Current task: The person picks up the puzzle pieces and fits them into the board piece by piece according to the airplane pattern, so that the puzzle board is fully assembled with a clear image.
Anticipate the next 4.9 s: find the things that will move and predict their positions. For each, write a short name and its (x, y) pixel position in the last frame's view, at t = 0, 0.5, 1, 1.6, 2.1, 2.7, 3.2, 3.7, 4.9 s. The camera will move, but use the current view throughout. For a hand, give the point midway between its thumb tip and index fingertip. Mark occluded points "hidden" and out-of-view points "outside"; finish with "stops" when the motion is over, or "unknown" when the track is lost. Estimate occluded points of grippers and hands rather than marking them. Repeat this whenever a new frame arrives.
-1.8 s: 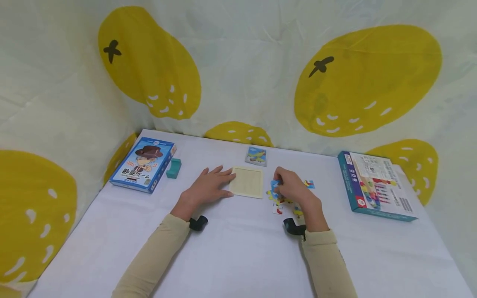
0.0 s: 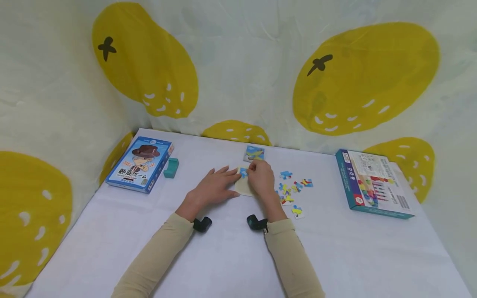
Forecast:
blue sky edge puzzle piece: (286, 175) (286, 175) (286, 175) (285, 176) (285, 177) (281, 176) (267, 176) (254, 173) (251, 173)
right hand: (253, 171) (253, 171) (272, 170) (293, 176) (292, 177) (290, 175) (275, 175) (263, 170) (257, 171)

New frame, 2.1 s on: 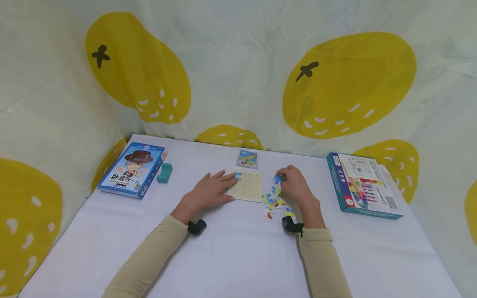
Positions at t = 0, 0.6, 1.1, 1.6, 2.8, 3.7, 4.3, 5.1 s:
blue sky edge puzzle piece: (278, 180) (274, 179) (260, 179) (247, 177) stops
right hand: (284, 180) (282, 178) (268, 178) (255, 173) (250, 174) (254, 177) (260, 176) (297, 175)

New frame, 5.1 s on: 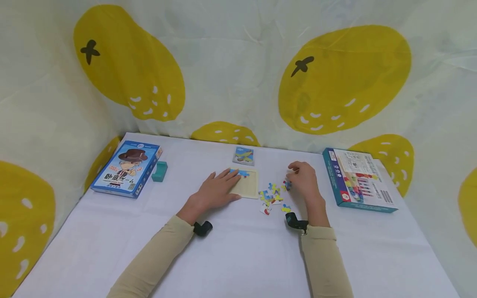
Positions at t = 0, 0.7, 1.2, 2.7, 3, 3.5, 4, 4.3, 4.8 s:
blue and red corner puzzle piece: (295, 180) (294, 180) (294, 179) (255, 174) stops
right hand: (294, 172) (299, 180) (300, 180) (261, 171) (257, 170) (256, 171) (256, 172) (256, 173) (257, 176)

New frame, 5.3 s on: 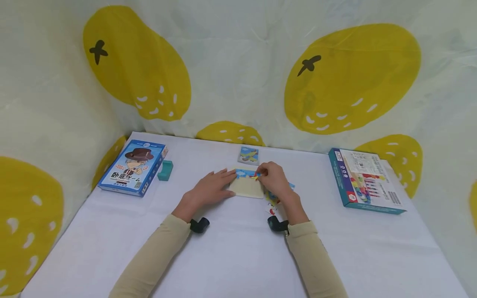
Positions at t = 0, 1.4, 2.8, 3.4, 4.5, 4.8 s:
blue and yellow edge puzzle piece: hidden (269, 196) (251, 183) (242, 180) stops
right hand: (263, 176) (274, 198) (258, 181) (250, 179) stops

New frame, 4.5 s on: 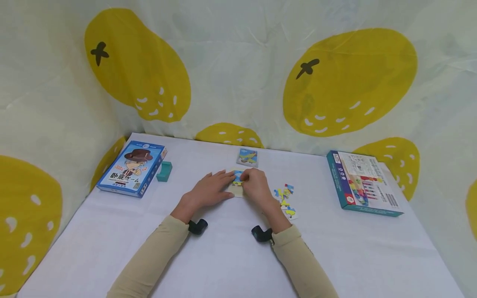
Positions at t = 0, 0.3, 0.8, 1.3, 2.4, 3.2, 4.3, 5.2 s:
yellow airplane body puzzle piece: (279, 194) (279, 194) (279, 194) hidden (278, 192) (270, 187) (249, 183) (244, 182)
right hand: (247, 182) (247, 182) (248, 182) (264, 177) (283, 195) (276, 185) (255, 180) (253, 179)

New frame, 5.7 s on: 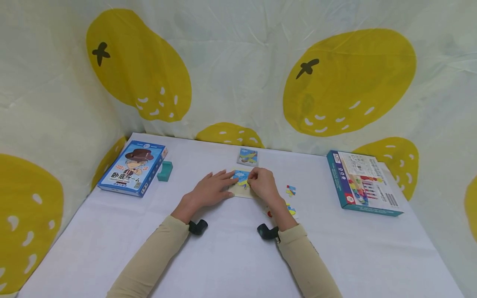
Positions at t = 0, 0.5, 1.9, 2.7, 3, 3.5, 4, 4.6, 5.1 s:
blue, yellow and red puzzle piece: (291, 190) (291, 190) (291, 190) (290, 188) (289, 189) (290, 194) (276, 185) (259, 184) (254, 183)
right hand: (253, 181) (254, 180) (291, 179) (293, 190) (293, 191) (295, 191) (285, 182) (269, 181) (261, 180)

